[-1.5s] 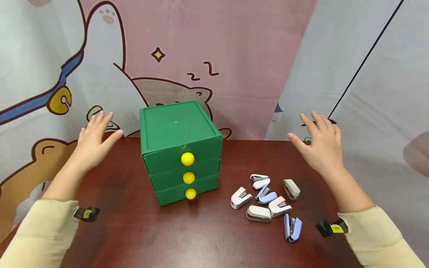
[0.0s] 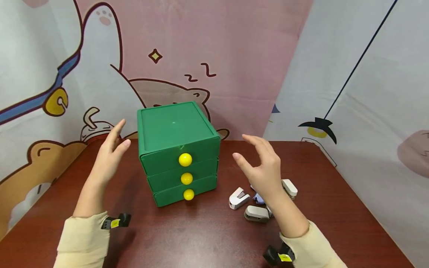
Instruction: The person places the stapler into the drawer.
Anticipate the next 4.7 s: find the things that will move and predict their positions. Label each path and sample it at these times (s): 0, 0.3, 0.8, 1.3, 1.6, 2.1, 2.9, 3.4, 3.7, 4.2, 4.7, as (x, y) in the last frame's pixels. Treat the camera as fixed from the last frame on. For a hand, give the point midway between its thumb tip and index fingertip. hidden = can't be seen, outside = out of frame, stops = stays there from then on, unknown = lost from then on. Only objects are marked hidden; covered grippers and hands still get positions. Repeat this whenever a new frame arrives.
green drawer with yellow knob: (181, 155) (181, 155) (181, 155) (181, 155) (181, 155) (181, 155) (184, 164) (187, 173) (188, 178) (192, 185) (192, 186)
left hand: (131, 129) (133, 129) (138, 130) (141, 132) stops
right hand: (243, 145) (227, 151) (208, 161) (193, 165) (189, 164) (187, 161) (191, 173) (195, 184) (196, 190) (202, 199) (203, 200)

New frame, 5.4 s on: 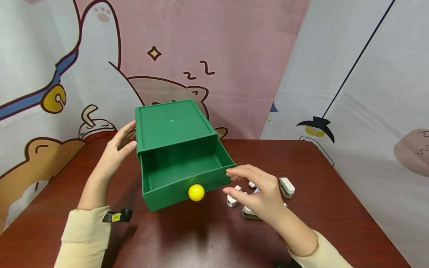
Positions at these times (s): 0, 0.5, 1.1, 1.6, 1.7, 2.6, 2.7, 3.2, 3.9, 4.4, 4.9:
small white stapler: (253, 183) (253, 183) (253, 183) (253, 183) (253, 183) (253, 183) (253, 183) (257, 179) (258, 177) (259, 173) (259, 166)
right hand: (231, 183) (252, 167) (255, 165) (256, 171) (257, 171) (256, 177) (255, 177) (255, 180) (254, 176) (254, 171) (255, 163)

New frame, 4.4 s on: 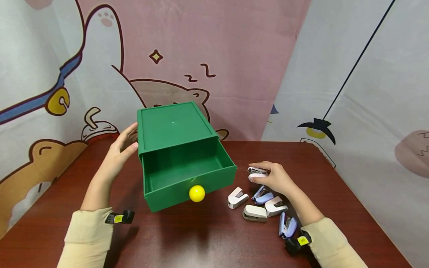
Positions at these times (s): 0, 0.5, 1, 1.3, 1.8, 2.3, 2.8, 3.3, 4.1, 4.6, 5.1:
small white stapler: (258, 173) (258, 166) (258, 159) (258, 154) (250, 144) (225, 143) (212, 150) (210, 154) (205, 167) stops
right hand: (254, 173) (255, 165) (253, 157) (253, 151) (245, 142) (220, 142) (206, 150) (203, 156) (205, 160) (219, 150) (241, 152)

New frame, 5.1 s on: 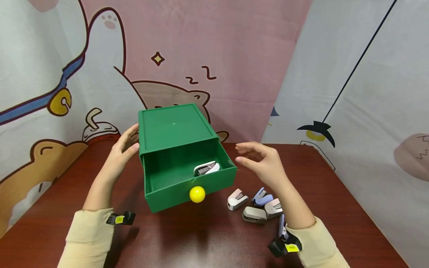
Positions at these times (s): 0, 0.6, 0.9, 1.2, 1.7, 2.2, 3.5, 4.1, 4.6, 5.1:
small pale pink stapler: (237, 199) (237, 199) (237, 199) (237, 199) (237, 199) (237, 199) (241, 191) (245, 181) (249, 169) (254, 160)
right hand: (242, 154) (244, 173) (245, 180) (244, 185) (243, 193) (242, 197) (246, 189) (251, 179) (256, 168) (262, 158)

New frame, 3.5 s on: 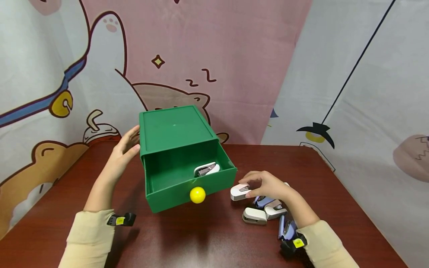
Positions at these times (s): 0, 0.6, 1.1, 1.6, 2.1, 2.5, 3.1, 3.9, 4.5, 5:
small pale pink stapler: (241, 192) (244, 182) (249, 170) (253, 161) (253, 154) (245, 149) (219, 150) (190, 157) (186, 164) (188, 168)
right hand: (246, 190) (251, 180) (256, 169) (262, 159) (263, 152) (255, 148) (229, 150) (198, 157) (193, 165) (192, 166)

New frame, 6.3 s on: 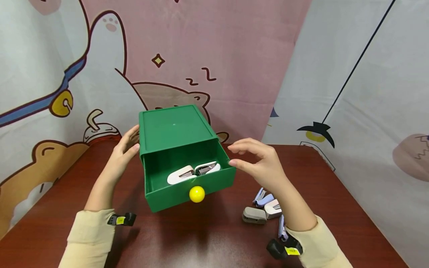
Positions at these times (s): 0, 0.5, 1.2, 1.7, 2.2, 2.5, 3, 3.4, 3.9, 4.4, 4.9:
small beige stapler: (255, 215) (255, 215) (255, 215) (255, 215) (254, 215) (255, 215) (255, 214) (257, 205) (260, 193) (258, 183) (253, 171)
right hand: (235, 158) (251, 168) (254, 192) (256, 206) (256, 213) (255, 215) (255, 212) (259, 202) (263, 191) (262, 180) (257, 167)

